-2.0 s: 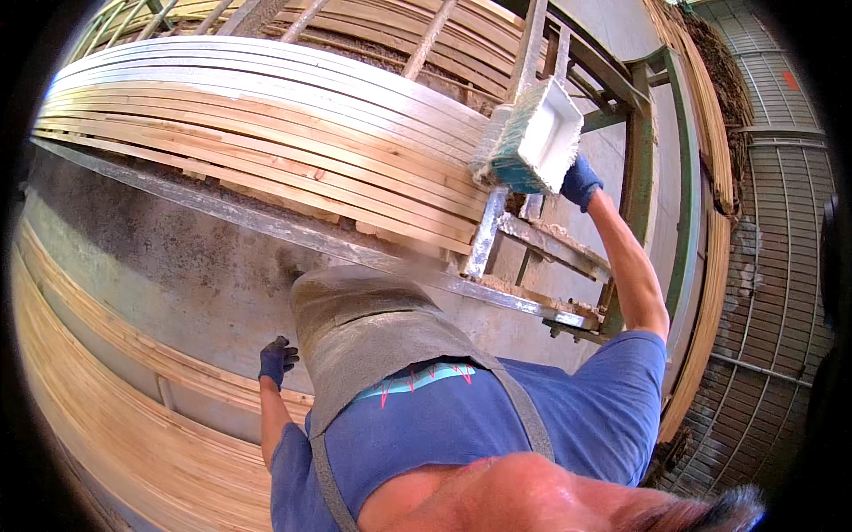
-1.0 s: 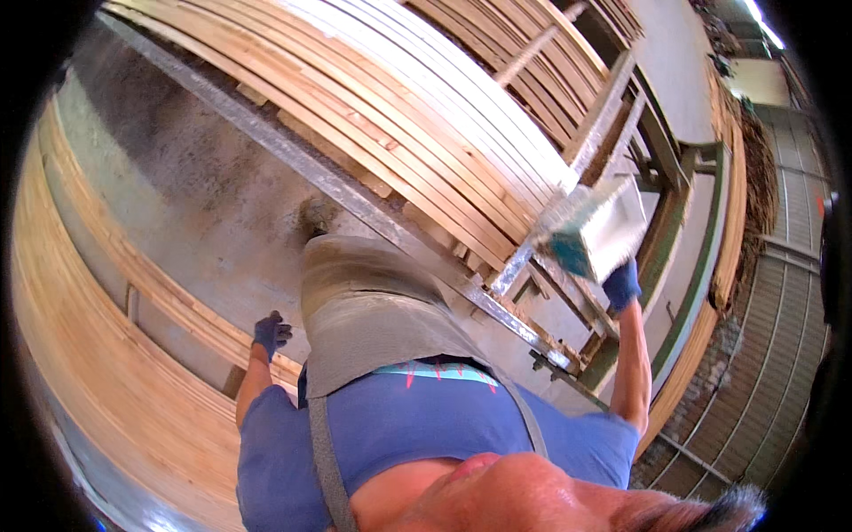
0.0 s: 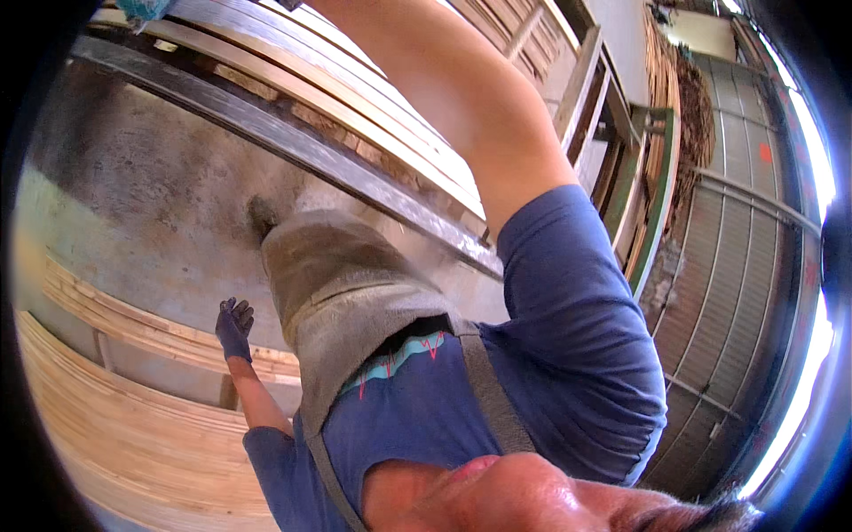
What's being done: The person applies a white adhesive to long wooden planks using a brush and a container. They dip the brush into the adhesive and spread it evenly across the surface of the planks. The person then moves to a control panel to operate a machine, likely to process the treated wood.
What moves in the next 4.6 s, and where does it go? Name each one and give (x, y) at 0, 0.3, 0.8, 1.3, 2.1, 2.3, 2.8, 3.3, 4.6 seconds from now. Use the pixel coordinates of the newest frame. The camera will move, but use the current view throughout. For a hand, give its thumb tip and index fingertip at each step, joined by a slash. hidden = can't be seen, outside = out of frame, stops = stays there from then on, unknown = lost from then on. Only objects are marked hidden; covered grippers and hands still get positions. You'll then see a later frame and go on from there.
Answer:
white and teal glue container with brush: (144, 8) (455, 144) (565, 219) (556, 232) (579, 247) (571, 242) (505, 140) (552, 231) outside
left hand: (223, 303)/(234, 298) (254, 296)/(262, 295) (273, 291)/(278, 290) (328, 111)/(328, 83) (540, 114)/(503, 100) (531, 129)/(491, 114) (518, 16)/(511, 3) (135, 270)/(139, 247) unknown
right hand: outside (472, 177)/(466, 168) (565, 245)/(564, 237) (553, 254)/(555, 241) (572, 272)/(577, 264) (572, 266)/(573, 260) (519, 174)/(517, 173) (557, 254)/(556, 241) outside

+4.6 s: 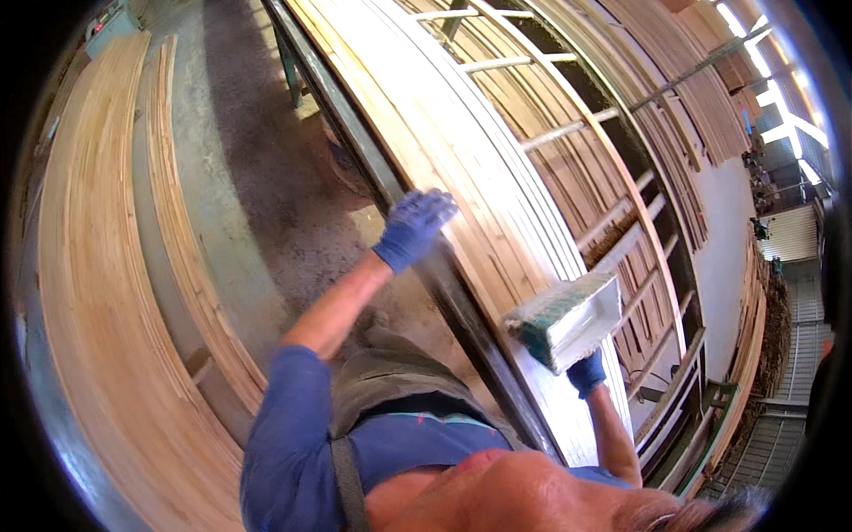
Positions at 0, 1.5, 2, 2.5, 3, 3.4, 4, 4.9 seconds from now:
white and teal glue container with brush: (566, 322) hidden outside (388, 109) (547, 428) (580, 436) (457, 90) outside
left hand: (455, 234)/(456, 203) (205, 144)/(209, 151) (224, 120)/(227, 125) (220, 166)/(220, 176) (265, 171)/(264, 181) (233, 208)/(232, 217) (217, 210)/(221, 222) (182, 145)/(186, 153)
right hand: (568, 339)/(570, 320) outside (302, 1)/(308, 1) (384, 129)/(398, 137) (534, 449)/(542, 447) (557, 447)/(571, 442) (449, 110)/(451, 112) outside

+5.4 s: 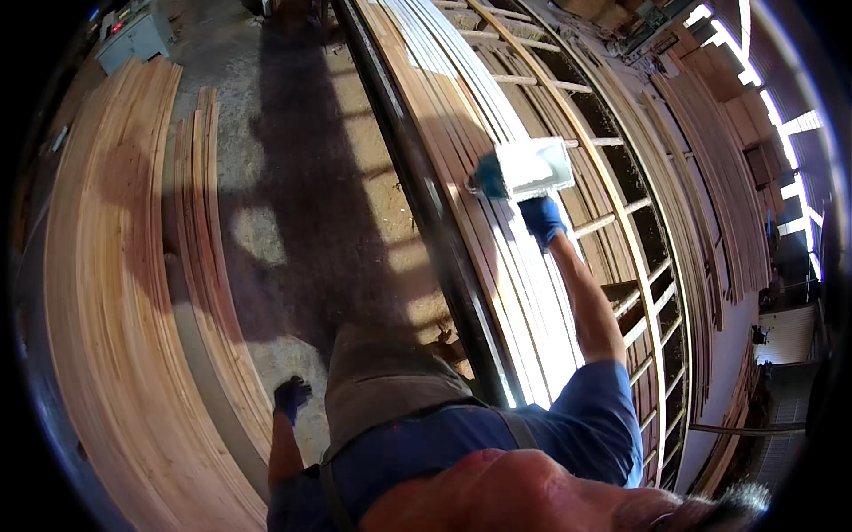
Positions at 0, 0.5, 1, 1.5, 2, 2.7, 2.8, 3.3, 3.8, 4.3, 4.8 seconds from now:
white and teal glue container with brush: (526, 169) (427, 15) (378, 18) (437, 97) (538, 410) (512, 186) (483, 127) (424, 28) outside outside outside
left hand: (296, 377)/(303, 381) (274, 244)/(279, 242) (250, 263)/(254, 273) (255, 182)/(261, 191) (278, 271)/(279, 280) (245, 255)/(247, 266) (238, 241)/(240, 252) (238, 145)/(241, 154) (252, 126)/(253, 133) (260, 44)/(263, 50) (271, 11)/(273, 15)
right hand: (518, 196)/(516, 195) (425, 20)/(425, 21) (381, 5)/(384, 6) (438, 133)/(442, 136) (530, 441)/(530, 435) (507, 239)/(508, 244) (488, 176)/(491, 183) (423, 57)/(428, 57) (379, 2)/(383, 6) outside outside

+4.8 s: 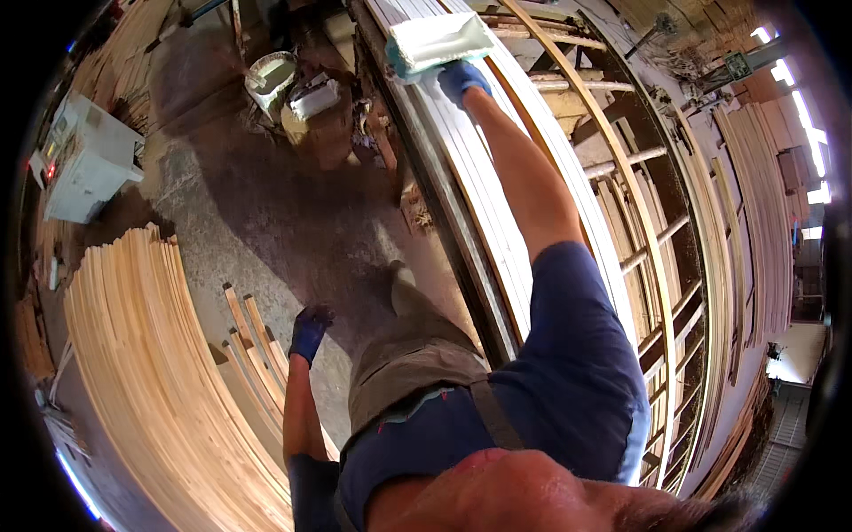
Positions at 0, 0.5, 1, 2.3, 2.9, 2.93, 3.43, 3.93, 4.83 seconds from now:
white and teal glue container with brush: (439, 44) (522, 73) (620, 303) (326, 68) (306, 91) (309, 90) (308, 84) (308, 84) hidden
bunch of four long glue-edged planks: (572, 180) (572, 180) (572, 180) (572, 180) (572, 180) (572, 180) (572, 180) (572, 180) (493, 48)
left hand: (326, 307)/(331, 306) (285, 322)/(284, 326) (273, 207)/(278, 217) (224, 216)/(234, 226) (216, 220)/(225, 232) (215, 219)/(225, 230) (275, 146)/(278, 158) (285, 180)/(286, 189) (302, 167)/(304, 178)
right hand: (445, 72)/(445, 65) (520, 104)/(524, 113) (593, 337)/(582, 350) (335, 93)/(336, 93) (321, 113)/(325, 117) (324, 117)/(329, 120) (469, 62)/(469, 61) (575, 121)/(577, 130) (553, 127)/(536, 139)

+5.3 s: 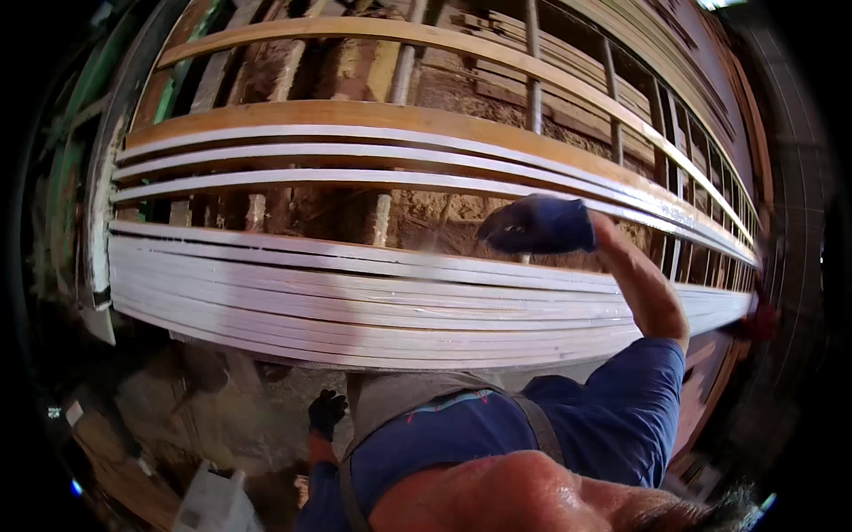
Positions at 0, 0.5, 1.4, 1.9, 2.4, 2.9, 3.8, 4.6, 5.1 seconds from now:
bunch of four long glue-edged planks: (426, 157) (449, 157) (451, 44) (455, 80) (395, 101) (482, 20) stops
bunch of three long glue-edged planks: (419, 267) (419, 267) (419, 267) (419, 267) (419, 267) (419, 267) (398, 104) (433, 85) (457, 96)
left hand: (333, 395)/(337, 391) (301, 380)/(310, 375) (297, 385)/(307, 388) (309, 380)/(311, 378) (308, 382)/(316, 379) (317, 420)/(328, 421) (316, 395)/(326, 395) (296, 376)/(306, 374) (309, 376)/(314, 372)
right hand: (503, 225)/(492, 217) (497, 176)/(481, 181) (507, 84)/(502, 81) (496, 115)/(486, 115) (504, 148)/(495, 153) (470, 67)/(460, 70) (519, 53)/(510, 63) (489, 136)/(498, 103) (489, 133)/(471, 140)

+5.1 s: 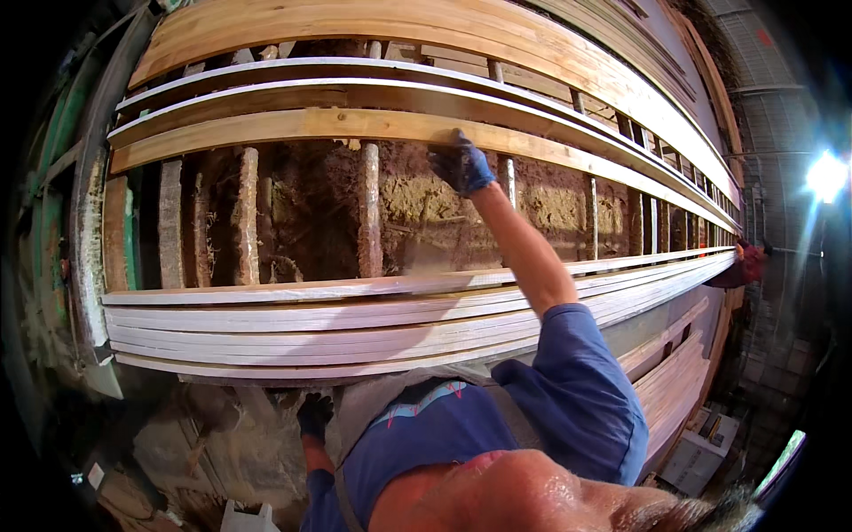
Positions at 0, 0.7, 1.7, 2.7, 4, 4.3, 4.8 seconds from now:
bunch of three long glue-edged planks: (426, 102) (405, 91) (396, 75) (508, 105) stops
bunch of about six long glue-edged planks: (413, 326) (413, 326) (413, 326) (301, 339) (447, 211) (455, 182) (452, 251)
left hand: (319, 395)/(323, 391) (311, 391)/(316, 385) (308, 398)/(318, 395) (338, 377)/(350, 372) (270, 239)/(285, 209) (266, 191)/(284, 168) (273, 272)/(290, 251)
right hand: (459, 133)/(442, 141) (433, 134)/(443, 113) (422, 98)/(435, 90) (435, 284)/(425, 281) (484, 239)/(466, 224) (492, 205)/(473, 185) (489, 267)/(467, 252)

